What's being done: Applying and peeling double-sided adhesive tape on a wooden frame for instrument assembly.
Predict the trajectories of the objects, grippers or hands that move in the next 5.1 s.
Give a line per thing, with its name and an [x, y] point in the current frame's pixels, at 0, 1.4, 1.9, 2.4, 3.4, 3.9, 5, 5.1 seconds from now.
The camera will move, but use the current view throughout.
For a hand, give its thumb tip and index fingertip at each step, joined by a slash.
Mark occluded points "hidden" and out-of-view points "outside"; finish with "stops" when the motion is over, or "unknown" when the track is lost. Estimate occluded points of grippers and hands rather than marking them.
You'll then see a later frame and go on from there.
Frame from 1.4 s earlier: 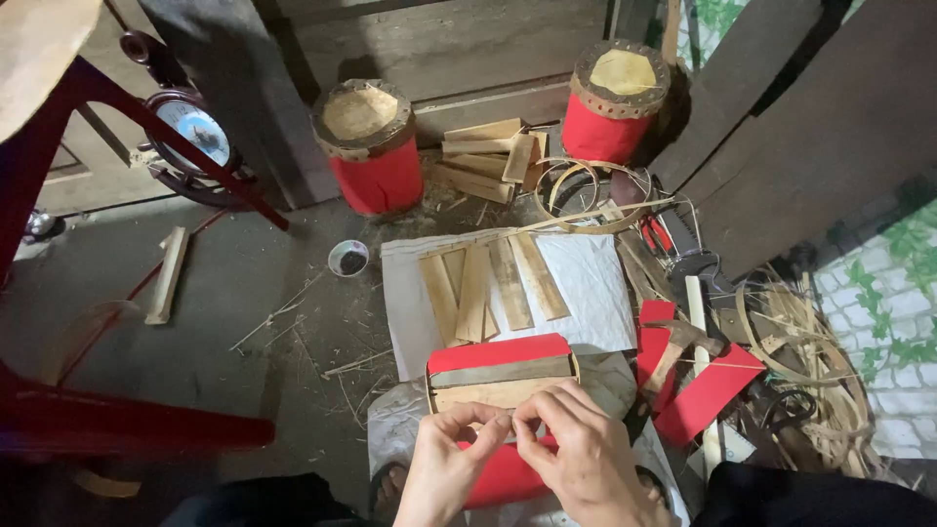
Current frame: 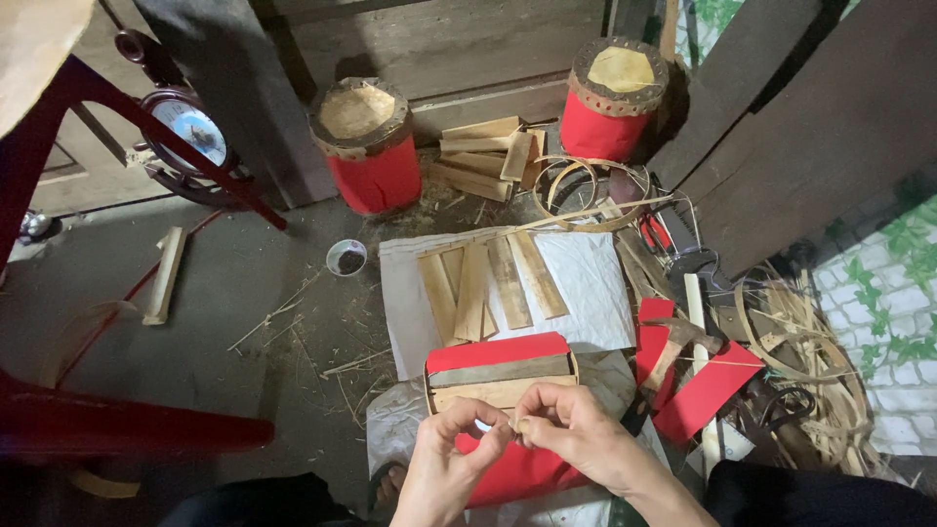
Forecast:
roll of white double-sided tape: [495, 427] [519, 427] [518, 427] [524, 421] [508, 434] [523, 430] [558, 441] [554, 440]
left hand: [504, 428]/[507, 435] [509, 430]/[510, 436] [510, 431]/[511, 437] [496, 423]/[496, 434] [458, 434]/[452, 445] [455, 421]/[456, 438] [501, 413]/[500, 430] [512, 403]/[507, 430]
right hand: [519, 426]/[520, 432] [527, 423]/[522, 433] [528, 423]/[527, 428] [536, 400]/[536, 414] [540, 438]/[539, 451] [554, 423]/[555, 439] [536, 479]/[516, 402] [535, 469]/[514, 405]

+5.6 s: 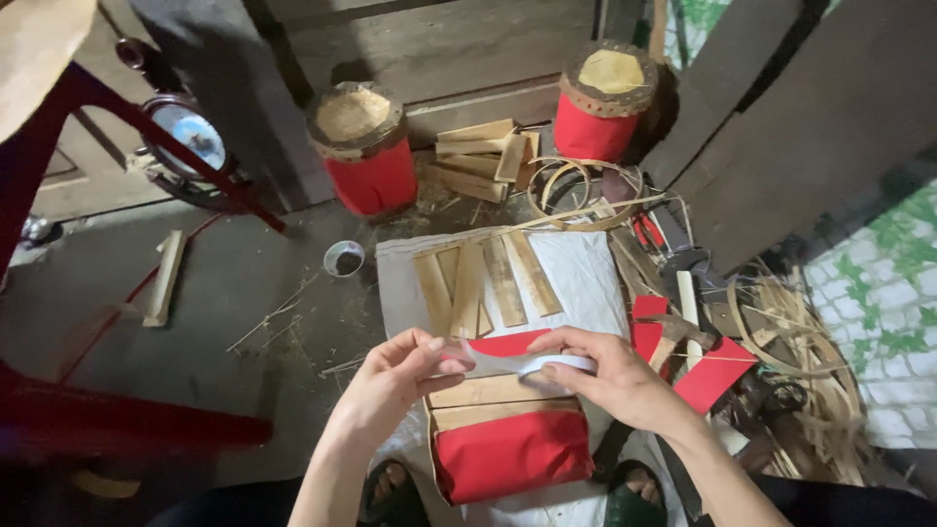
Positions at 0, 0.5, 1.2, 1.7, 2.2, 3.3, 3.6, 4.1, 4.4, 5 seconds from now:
roll of white double-sided tape: [553, 372] [541, 343] [518, 320] [523, 326] [526, 333] [528, 336] [532, 342] [537, 353] [539, 354] [531, 353]
left hand: [440, 340]/[432, 362] [428, 367]/[423, 375] [424, 363]/[410, 362] stops
right hand: [546, 373]/[529, 356] [491, 354]/[489, 360] [463, 335]/[470, 351] [471, 338]/[476, 349] [477, 344]/[479, 356] [491, 353]/[488, 354] [497, 361]/[473, 349] [495, 371]/[454, 357] [493, 375]/[456, 357] [480, 360]/[445, 345]

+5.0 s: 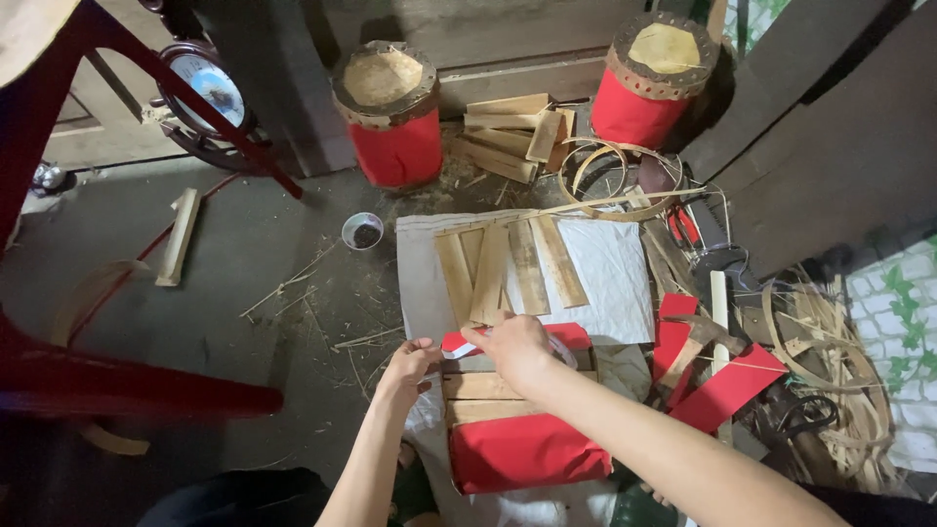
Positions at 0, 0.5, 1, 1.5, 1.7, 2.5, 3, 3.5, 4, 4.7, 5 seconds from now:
left hand: [446, 353]/[430, 344] [443, 352]/[430, 343] [448, 353]/[432, 343] [451, 357]/[432, 342] [452, 357]/[432, 342] [447, 355]/[431, 341] [439, 356]/[426, 345] [439, 355]/[429, 348] [443, 362]/[440, 355] [446, 362]/[446, 358] [446, 364]/[448, 359]
right hand: [505, 353]/[468, 335] [518, 351]/[476, 338] [519, 362]/[481, 360] [521, 360]/[484, 361] [522, 360]/[485, 360] [520, 363]/[482, 357] [523, 365]/[483, 359] [517, 366]/[482, 361] [515, 366]/[482, 360] [526, 363]/[476, 350] [523, 367]/[476, 348]

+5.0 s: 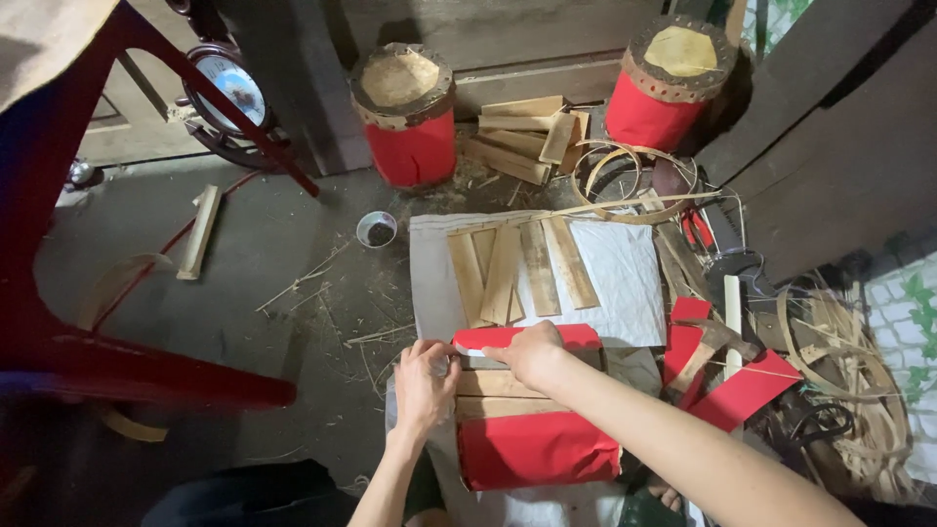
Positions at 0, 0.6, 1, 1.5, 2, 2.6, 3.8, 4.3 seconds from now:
left hand: [455, 360]/[456, 356] [445, 356]/[451, 354] [444, 357]/[454, 354] [448, 352]/[455, 340] [475, 380]/[477, 349] [476, 377]/[474, 350] [477, 376]/[476, 350] [474, 383]/[476, 349]
right hand: [531, 365]/[485, 346] [520, 362]/[488, 356] [520, 361]/[488, 358] [519, 360]/[491, 357] [527, 361]/[500, 353] [554, 347]/[523, 331] [551, 350]/[544, 344] [556, 361]/[541, 339]

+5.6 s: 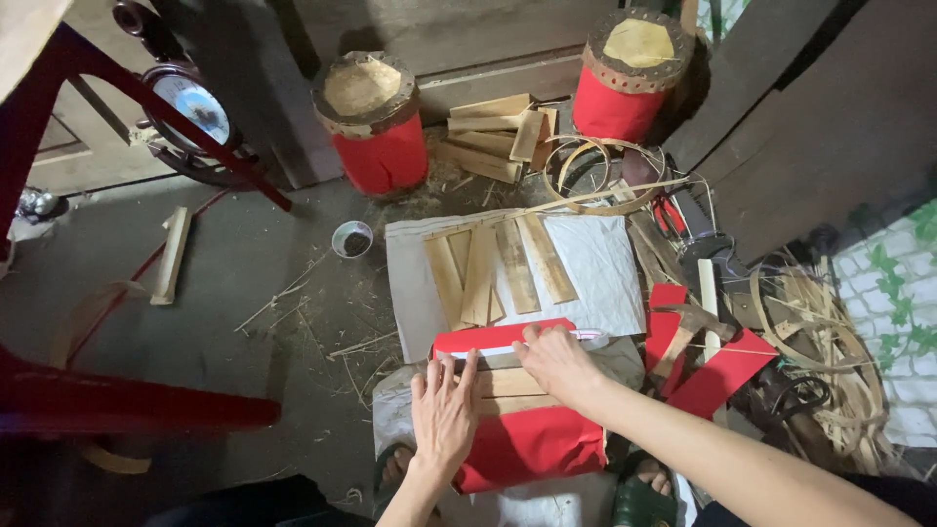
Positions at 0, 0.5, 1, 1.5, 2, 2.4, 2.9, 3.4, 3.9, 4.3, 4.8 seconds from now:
roll of white double-sided tape: [584, 338] [580, 330] [581, 333] [582, 334] [599, 384] [610, 395] [622, 365] [624, 370] [638, 370] [636, 384] hidden
wooden drum frame partly wrapped in red: [518, 404] [518, 404] [518, 404] [518, 405] [520, 425] [526, 434] stops
left hand: [474, 381]/[471, 347] [474, 381]/[469, 348] [454, 379]/[445, 354] [475, 353]/[471, 339] [486, 392]/[479, 368] [506, 407]/[487, 371] [501, 411]/[487, 372] [505, 415]/[488, 370] [503, 412]/[493, 370] [506, 410]/[512, 376] [552, 408]/[526, 371]
right hand: [543, 361]/[521, 342] [543, 355]/[527, 337] [555, 358]/[518, 341] [541, 363]/[525, 352] [559, 412]/[535, 374] [587, 430]/[550, 392] [604, 371]/[578, 353] [599, 393]/[597, 383] [617, 401]/[595, 390] [636, 404]/[589, 388] [636, 412]/[601, 393]

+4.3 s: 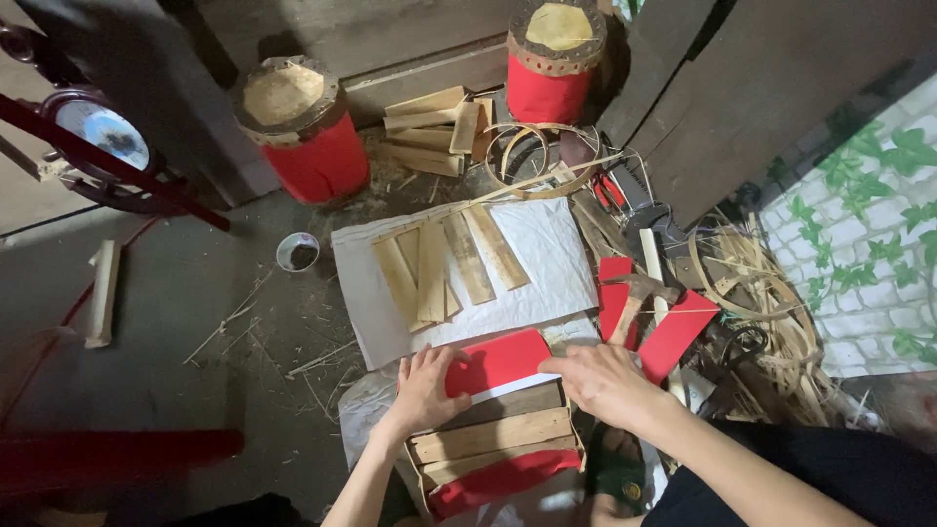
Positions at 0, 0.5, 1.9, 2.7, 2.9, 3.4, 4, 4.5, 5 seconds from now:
roll of white double-sided tape: [586, 356] hidden [603, 399] hidden hidden hidden hidden hidden hidden
left hand: [466, 401]/[469, 367] [511, 391]/[482, 359] [528, 393]/[506, 343] [538, 394]/[507, 342] [537, 395]/[506, 342] [538, 395]/[506, 343] [519, 365]/[482, 315] [403, 418]/[401, 413] [418, 425]/[411, 420]
right hand: [587, 375]/[542, 367] [589, 383]/[554, 370] [565, 387]/[569, 394] [562, 387]/[567, 397] [563, 385]/[568, 395] [559, 387]/[566, 397] [565, 388]/[566, 395] [562, 382]/[566, 389] [558, 381]/[567, 394]

